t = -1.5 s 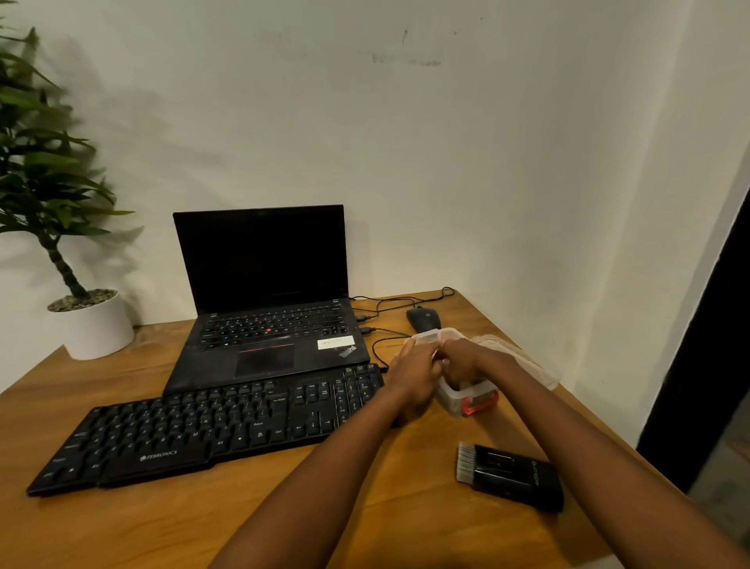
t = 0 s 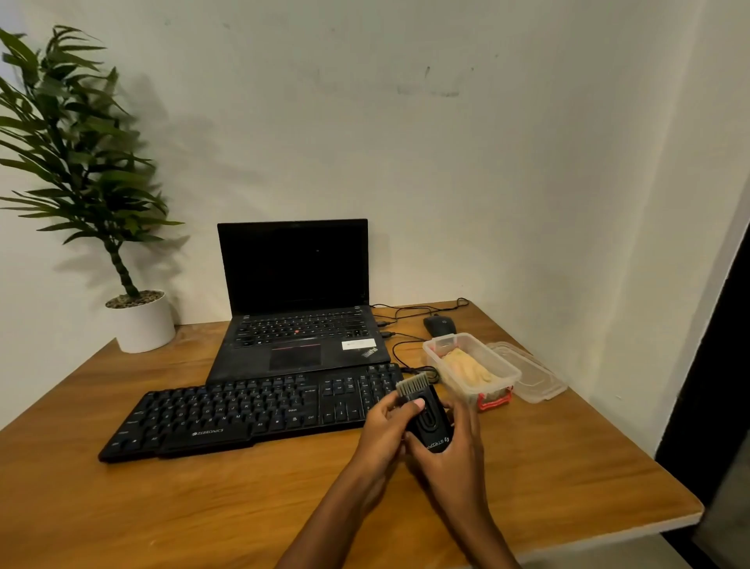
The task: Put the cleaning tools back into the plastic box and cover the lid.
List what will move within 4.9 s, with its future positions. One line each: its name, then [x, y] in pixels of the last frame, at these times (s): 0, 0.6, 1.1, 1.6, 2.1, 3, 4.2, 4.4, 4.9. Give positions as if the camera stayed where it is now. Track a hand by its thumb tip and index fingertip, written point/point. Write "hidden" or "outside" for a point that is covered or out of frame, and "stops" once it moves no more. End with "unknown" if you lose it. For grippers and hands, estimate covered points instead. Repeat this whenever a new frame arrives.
black cleaning brush: [425, 413] [428, 419] [463, 344] [476, 379] stops
clear plastic box with red latches: [471, 372] [471, 372] [464, 373] [473, 372] [482, 391] [482, 385] [480, 394] stops
clear plastic lid: [527, 371] [527, 371] [527, 371] [525, 368] [533, 382] [483, 370] [482, 380] stops
left hand: [425, 403]/[422, 389] [432, 422]/[425, 388] [454, 386]/[435, 353] [483, 391]/[470, 380] [479, 414]/[469, 406] [474, 412]/[447, 359] [500, 425]/[466, 376] [501, 417]/[465, 377] [497, 407]/[468, 378]
right hand: [404, 430]/[435, 395] [409, 432]/[436, 401] [451, 346]/[472, 343] [533, 381]/[563, 388] [565, 392]/[573, 398] [451, 397]/[453, 374] [524, 415]/[528, 404] [518, 416]/[520, 407] [521, 409]/[517, 398]

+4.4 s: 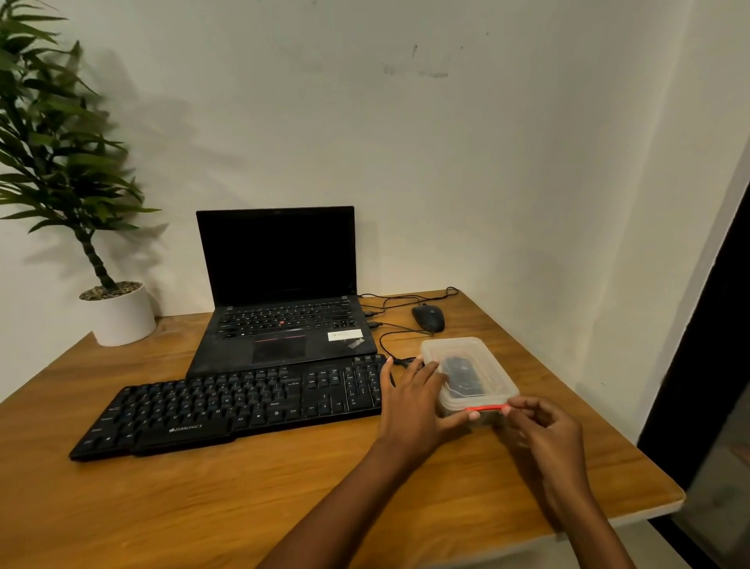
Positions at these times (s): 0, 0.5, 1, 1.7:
right hand: [504, 407]/[506, 399] [507, 401]/[504, 390] [469, 339]/[465, 341] [461, 325]/[456, 324]

